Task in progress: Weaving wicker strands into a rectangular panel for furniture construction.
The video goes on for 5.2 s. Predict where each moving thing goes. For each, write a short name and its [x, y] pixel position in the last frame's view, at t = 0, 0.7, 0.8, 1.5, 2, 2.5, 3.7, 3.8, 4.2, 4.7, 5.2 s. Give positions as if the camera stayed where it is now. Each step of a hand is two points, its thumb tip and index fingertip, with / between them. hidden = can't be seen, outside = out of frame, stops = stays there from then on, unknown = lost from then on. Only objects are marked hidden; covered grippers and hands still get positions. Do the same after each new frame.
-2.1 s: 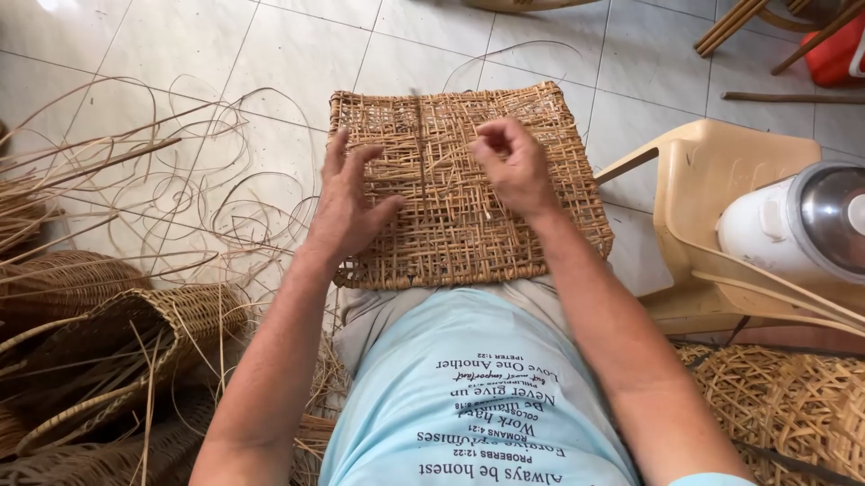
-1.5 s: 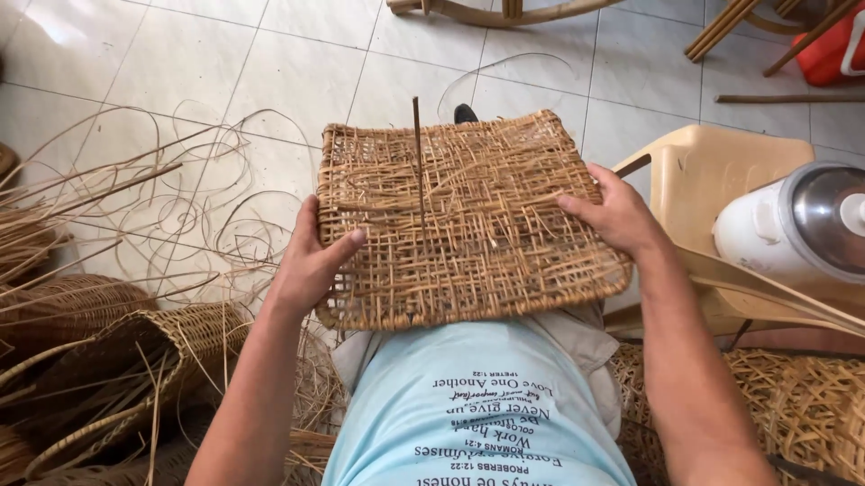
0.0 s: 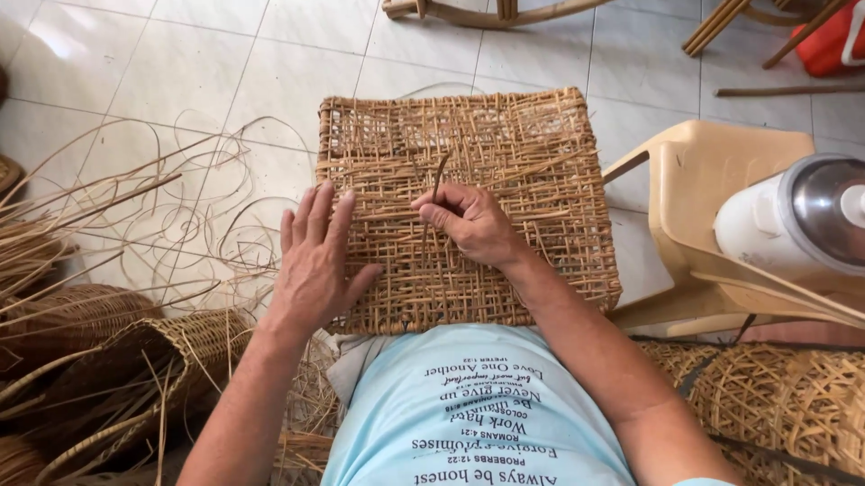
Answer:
short dark wicker strand: [435, 189] [419, 186] [420, 188] [458, 189] [438, 169] [445, 190] [445, 216] [445, 215] [445, 224] [439, 234] [436, 244]
left hand: [378, 269]/[350, 193] [381, 272]/[418, 234] [382, 271]/[416, 236] [410, 255]/[410, 227] [406, 263]/[408, 219] [408, 262]/[420, 234] [414, 258]/[415, 244] [417, 259]/[415, 244] [414, 241]/[417, 223] [412, 249]/[409, 232] [412, 244]/[410, 230]
right hand: [425, 208]/[416, 207] [417, 219]/[408, 216] [414, 216]/[408, 218] [450, 210]/[461, 180] [434, 205]/[418, 189] [441, 210]/[436, 193] [438, 201]/[440, 194] [436, 200]/[437, 194] [433, 227]/[437, 219] [431, 238]/[432, 232] [440, 248]/[432, 250]

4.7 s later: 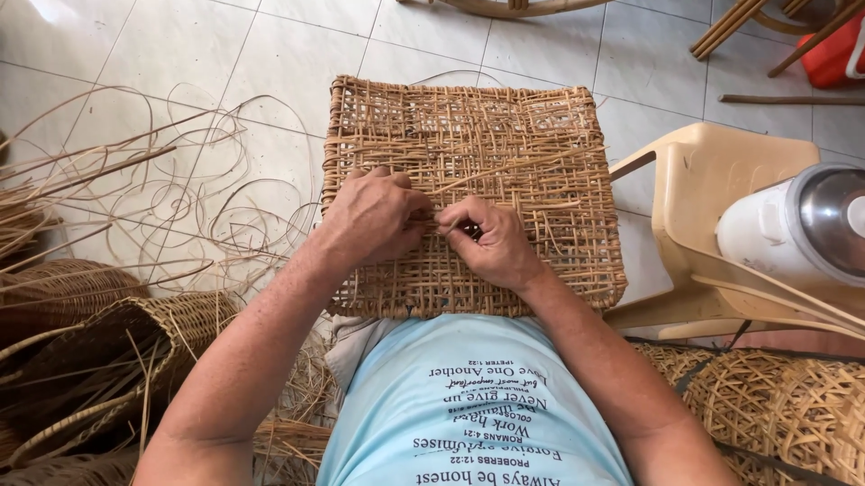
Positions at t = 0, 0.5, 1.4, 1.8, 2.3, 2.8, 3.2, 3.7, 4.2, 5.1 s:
short dark wicker strand: [445, 224] [440, 235] [437, 224] [427, 193] [427, 170] [434, 170] [436, 168] [433, 149] [440, 165] [440, 182]
left hand: [416, 238]/[414, 221] [416, 233]/[414, 219] [428, 200]/[414, 210] [424, 181]/[412, 181] [427, 143]/[415, 138] [435, 149]/[439, 145] [442, 117]/[443, 126] [420, 86]/[433, 107] [426, 177]/[428, 120] [440, 269]/[421, 185]
right hand: [438, 228]/[439, 222] [445, 239]/[438, 241] [439, 227]/[439, 230] [436, 212]/[431, 203] [434, 218]/[426, 211] [439, 217]/[428, 213] [434, 223]/[426, 215] [450, 194]/[447, 193] [439, 180]/[431, 184] [438, 171]/[430, 187]

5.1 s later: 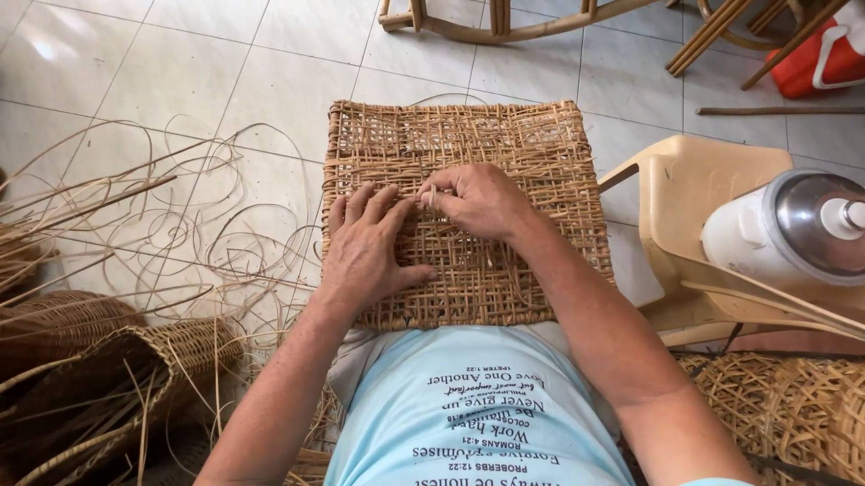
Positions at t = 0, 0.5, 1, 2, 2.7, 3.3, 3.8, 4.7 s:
short dark wicker strand: [431, 197] [433, 162] [429, 184] [427, 156] [429, 191] stops
left hand: [435, 281]/[414, 201] [436, 284]/[416, 202] [402, 213]/[406, 198] [401, 218]/[409, 215] [399, 217]/[413, 203] [389, 218]/[409, 207] [391, 222]/[406, 209] [403, 219]/[407, 209]
right hand: [429, 187]/[422, 203] [426, 163]/[423, 141] [426, 176]/[443, 178] [430, 156]/[416, 148] [429, 171]/[423, 176] [430, 171]/[425, 172] [434, 168]/[427, 168] [417, 186]/[418, 183]

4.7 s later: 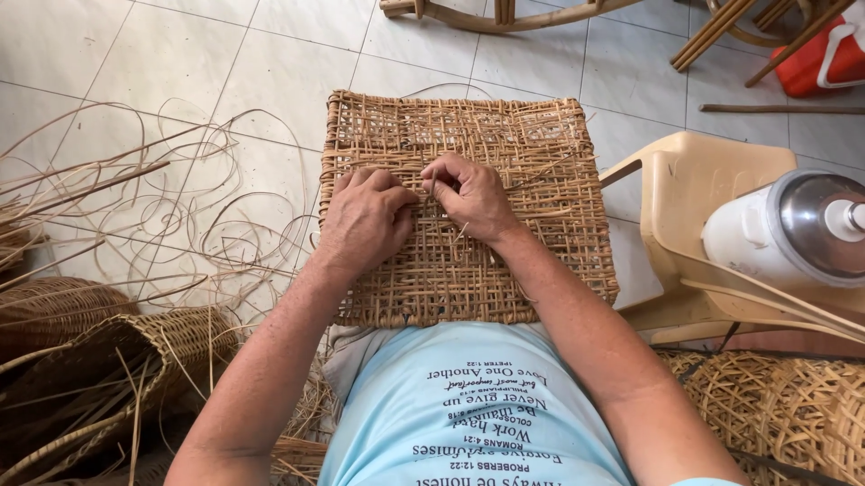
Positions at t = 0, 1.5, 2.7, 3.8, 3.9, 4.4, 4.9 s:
left hand: [405, 214]/[410, 203] [411, 209]/[428, 172] [415, 200]/[417, 189] [406, 197]/[404, 198] [408, 199]/[404, 201] [419, 204]/[419, 194] [411, 204]/[421, 201]
right hand: [421, 180]/[422, 177] [428, 195]/[431, 195] [432, 189]/[421, 188] [441, 203]/[437, 208] [440, 203]/[437, 209] [440, 201]/[436, 204] [444, 196]/[430, 198]

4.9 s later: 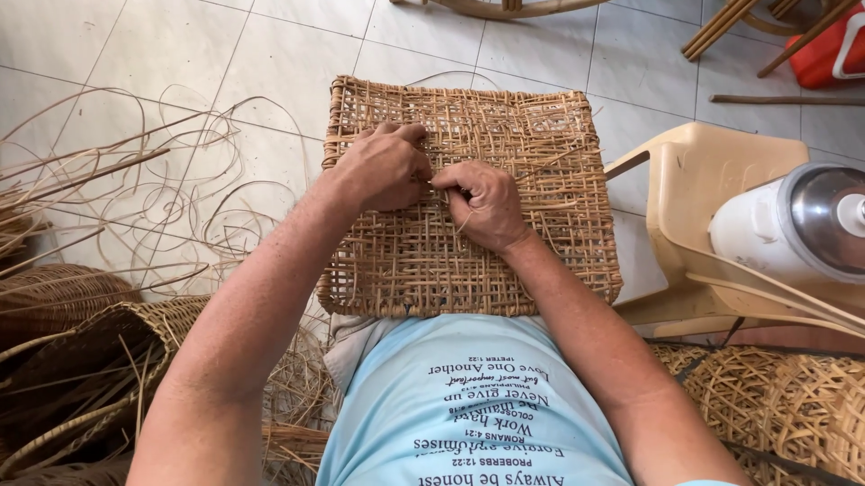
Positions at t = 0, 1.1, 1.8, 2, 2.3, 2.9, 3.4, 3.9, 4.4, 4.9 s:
short dark wicker strand: [431, 184] [442, 188] [435, 187] [434, 182] [429, 170] [426, 131] [429, 127] [431, 119] [425, 121] [413, 124]
left hand: [414, 193]/[424, 190] [414, 184]/[408, 175] [418, 183]/[409, 178] [412, 170]/[406, 169] [417, 151]/[417, 149] [412, 105]/[416, 99] [427, 104]/[432, 95] [426, 124]/[431, 109] [420, 108]/[425, 99] [401, 124]/[405, 125]
right hand: [448, 185]/[433, 187] [452, 193]/[444, 197] [442, 198]/[445, 211] [442, 199]/[447, 210] [434, 187]/[432, 191] [434, 189]/[427, 167] [452, 171]/[445, 158] [453, 130]/[440, 112] [425, 132]/[430, 110] [434, 139]/[417, 125]

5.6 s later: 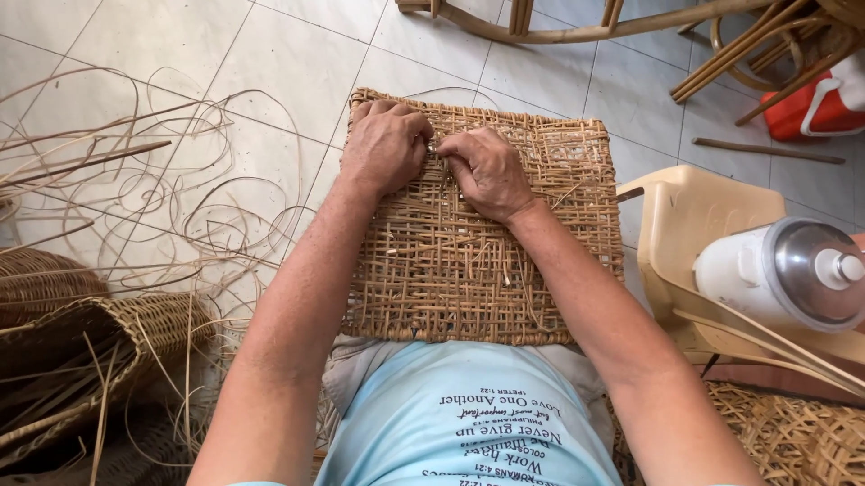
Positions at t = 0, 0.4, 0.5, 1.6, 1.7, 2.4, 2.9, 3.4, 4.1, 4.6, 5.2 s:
rectangular woven wicker panel: [480, 223] [479, 222] [482, 223] [482, 228] [482, 229] [479, 228] [480, 231] [477, 231] [501, 232] [500, 230] [644, 154]
short dark wicker strand: [432, 150] [433, 146] [434, 147] [439, 146] [440, 145] [438, 145] [455, 149] [455, 157] hidden hidden hidden
left hand: [422, 139]/[423, 144] [425, 139]/[435, 146] [424, 139]/[436, 145] [424, 143]/[436, 143] [425, 139]/[439, 139] [432, 150]/[438, 143] [459, 152]/[455, 141] [454, 158]/[453, 152] [430, 150]/[442, 125] [355, 231]/[369, 194] [592, 64]/outside
right hand: [450, 159]/[442, 153] [450, 157]/[442, 153] [451, 156]/[442, 152] [450, 145]/[444, 155] [450, 147]/[444, 153] [455, 148]/[448, 158] [466, 154]/[456, 152] [465, 156]/[452, 156] [606, 179]/[591, 156] [613, 262]/[632, 215] [723, 279]/[642, 230]

